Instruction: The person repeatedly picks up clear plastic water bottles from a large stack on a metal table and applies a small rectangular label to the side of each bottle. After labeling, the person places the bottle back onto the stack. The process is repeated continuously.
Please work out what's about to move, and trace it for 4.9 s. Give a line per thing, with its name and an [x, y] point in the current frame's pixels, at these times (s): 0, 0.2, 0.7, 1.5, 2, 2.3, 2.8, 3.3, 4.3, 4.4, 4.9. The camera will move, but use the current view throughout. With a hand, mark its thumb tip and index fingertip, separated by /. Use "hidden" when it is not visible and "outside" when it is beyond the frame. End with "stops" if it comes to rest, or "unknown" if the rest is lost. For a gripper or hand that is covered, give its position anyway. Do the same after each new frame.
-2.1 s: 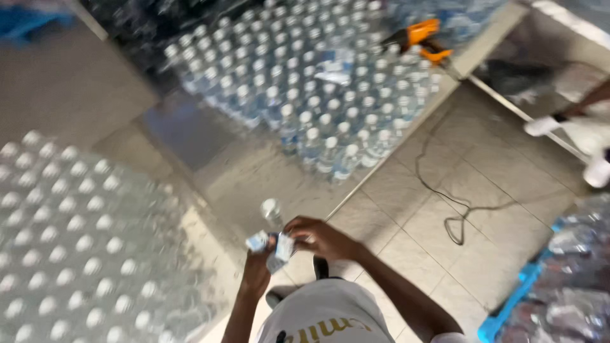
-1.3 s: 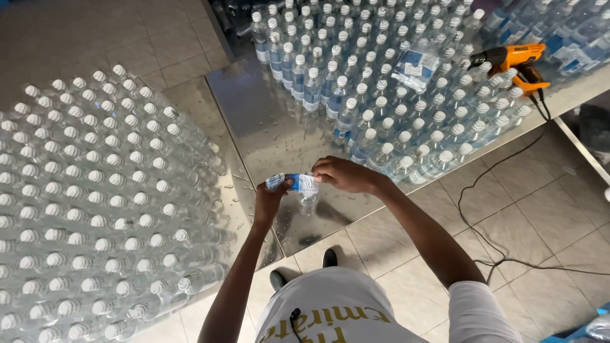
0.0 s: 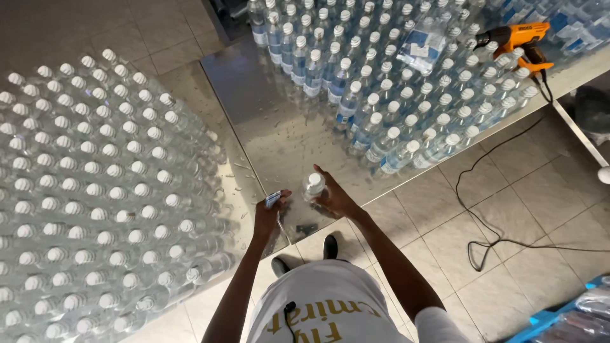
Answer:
clear water bottle with white cap: [315, 188] [315, 186] [314, 186] [314, 186] [313, 186] [311, 187] [311, 187] [312, 143] [323, 84] stops
clear water bottle with white cap: hidden hidden hidden hidden hidden hidden hidden hidden [189, 208] [189, 208] [229, 214]
bunch of blue and white labels: [274, 199] [276, 209] [298, 194] [295, 199] [295, 198] [295, 199] [295, 198] [258, 214] [258, 264] [256, 267] [258, 270]
blue and white sleeve label: [314, 193] [313, 192] [313, 192] [313, 192] [312, 192] [310, 193] [310, 192] [311, 151] [321, 94] stops
left hand: [284, 199]/[287, 190] [288, 209]/[290, 202] [301, 196]/[303, 186] [303, 197]/[303, 196] [303, 198]/[302, 194] [303, 200]/[300, 195] [301, 199]/[300, 197] [276, 206]/[273, 206] [255, 253]/[257, 245] [253, 257]/[256, 245] [260, 258]/[268, 252]
right hand: [310, 201]/[315, 163] [311, 202]/[317, 164] [313, 201]/[318, 164] [310, 204]/[314, 169] [311, 203]/[314, 170] [313, 203]/[314, 173] [308, 203]/[315, 170] [301, 154]/[319, 130] [254, 184]/[240, 165] [234, 211]/[216, 195] [230, 228]/[229, 202]

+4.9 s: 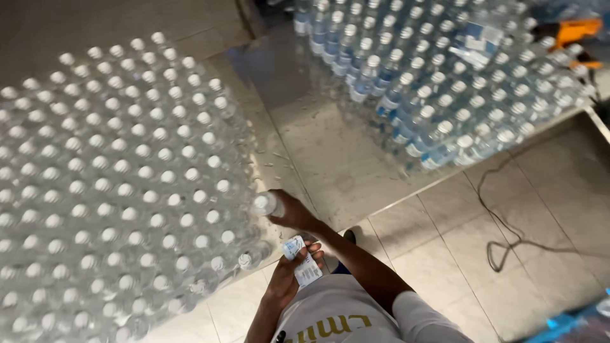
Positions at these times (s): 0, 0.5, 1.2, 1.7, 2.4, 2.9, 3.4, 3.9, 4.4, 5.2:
clear water bottle with white cap: [269, 204] [355, 178] [351, 179] stops
bunch of blue and white labels: [301, 260] [327, 226] [345, 216] [344, 214] [333, 200] [329, 194] [320, 161] [324, 173] [324, 183] [325, 192]
blue and white sleeve label: hidden hidden hidden hidden [383, 202] [379, 202] [365, 162] [364, 175] [362, 183] [355, 187]
left hand: [304, 249]/[310, 243] [330, 211]/[339, 212] [353, 207]/[359, 201] [336, 201]/[355, 197] [345, 195]/[353, 206] [350, 195]/[349, 195] [341, 157]/[339, 158] [341, 174]/[338, 182] [340, 184]/[340, 180] [340, 195]/[333, 183]
right hand: [267, 217]/[267, 191] [342, 188]/[356, 167] [361, 217]/[364, 209] [361, 214]/[362, 210] [378, 203]/[375, 203] [381, 202]/[381, 202] [373, 164]/[372, 162] [361, 183]/[363, 170] [354, 192]/[354, 151] [348, 195]/[350, 156]

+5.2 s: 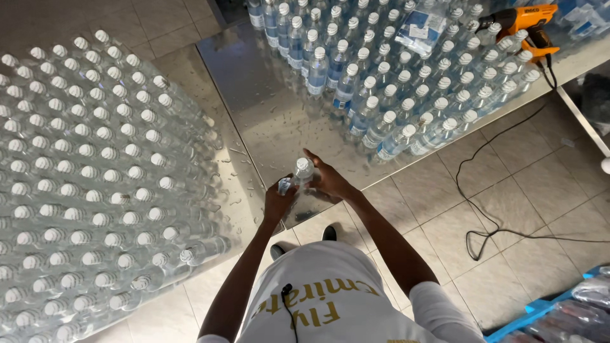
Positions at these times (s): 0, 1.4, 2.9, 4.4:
clear water bottle with white cap: [304, 172] [302, 172] [329, 84] [329, 84]
clear water bottle with white cap: hidden hidden [186, 187] [297, 173]
bunch of blue and white labels: [284, 186] [283, 187] [246, 263] [296, 203]
blue and white sleeve label: [304, 179] [303, 179] [327, 94] [327, 94]
left hand: [299, 187]/[292, 176] [294, 185]/[290, 178] [245, 253]/[249, 236] [283, 187]/[304, 188]
right hand: [303, 188]/[304, 148] [299, 186]/[302, 158] [191, 204]/[186, 173] [305, 198]/[310, 191]

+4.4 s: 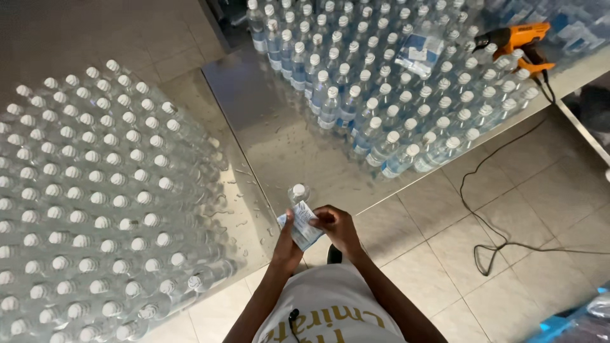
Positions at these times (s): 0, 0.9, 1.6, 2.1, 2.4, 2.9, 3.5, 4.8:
bunch of blue and white labels: [299, 226] [292, 229] [283, 223] [268, 181] [271, 185] [275, 189] [274, 209] [282, 210]
blue and white sleeve label: hidden [301, 222] [301, 226] [294, 178] [296, 187] [298, 193] [300, 202] [301, 204]
left hand: [286, 210]/[307, 211] [289, 213]/[298, 215] [303, 223]/[302, 219] [282, 177]/[284, 177] [284, 181]/[286, 185] [288, 190]/[291, 181] [287, 207]/[286, 193] [286, 213]/[288, 199]
right hand: [308, 222]/[312, 213] [304, 229]/[310, 224] [313, 226]/[314, 226] [315, 181]/[313, 181] [310, 193]/[312, 191] [303, 209]/[302, 181] [300, 209]/[298, 171] [298, 213]/[298, 189]

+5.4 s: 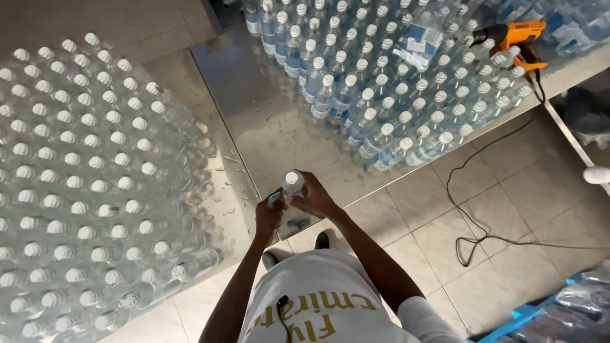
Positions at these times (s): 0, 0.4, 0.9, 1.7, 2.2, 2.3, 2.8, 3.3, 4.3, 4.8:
clear water bottle with white cap: [294, 185] [320, 139] [336, 112] stops
clear water bottle with white cap: hidden hidden hidden [170, 176] [271, 177] [291, 179] [304, 186] stops
bunch of blue and white labels: [274, 198] [257, 201] [236, 255] [228, 284] [247, 255] [259, 244] [278, 221] [283, 221] [282, 221] [275, 183]
blue and white sleeve label: [295, 191] [319, 147] [331, 121] [335, 119] stops
blue and white sleeve label: hidden hidden hidden hidden hidden hidden hidden hidden [303, 228] [300, 198]
left hand: [281, 201]/[281, 191] [269, 202]/[266, 189] [252, 255]/[251, 238] [229, 268]/[243, 258] [249, 240]/[256, 238] [261, 225]/[271, 222] [270, 204]/[283, 200] [267, 207]/[285, 203] [302, 228]/[298, 227] [302, 184]/[300, 174]
right hand: [289, 200]/[294, 172] [309, 151]/[330, 130] [321, 138]/[331, 124] [172, 192]/[180, 162] [264, 190]/[276, 168] [283, 192]/[296, 169] [304, 199]/[316, 174] [288, 218]/[294, 206] [303, 220]/[304, 216] [307, 204]/[309, 203]

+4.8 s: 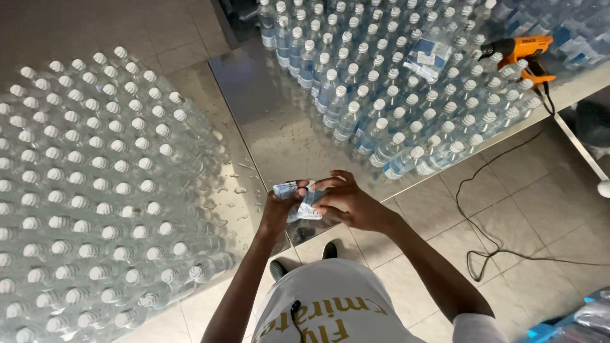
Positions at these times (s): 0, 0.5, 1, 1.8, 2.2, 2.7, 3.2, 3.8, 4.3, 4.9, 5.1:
bunch of blue and white labels: [285, 191] [286, 191] [279, 207] [287, 210] [286, 205] [282, 188] [279, 178] [284, 188] [284, 192] [282, 192] [287, 192]
blue and white sleeve label: [310, 206] [312, 206] [326, 201] [311, 220] [308, 208] [309, 199] [307, 176] [307, 182] [305, 189] stops
left hand: [311, 192]/[310, 182] [307, 192]/[306, 186] [301, 204]/[302, 201] [300, 220]/[305, 208] [308, 218]/[306, 195] [308, 191]/[305, 184] [298, 174]/[297, 169] [296, 182]/[301, 176] [288, 191]/[298, 181] [289, 192]/[297, 181] [297, 190]/[301, 179]
right hand: [317, 211]/[319, 211] [314, 223]/[316, 221] [331, 194]/[334, 196] [318, 232]/[323, 224] [314, 225]/[319, 219] [311, 211]/[313, 205] [319, 183]/[315, 180] [319, 196]/[314, 193] [316, 200]/[318, 197] [313, 203]/[314, 193] [314, 201]/[312, 195]

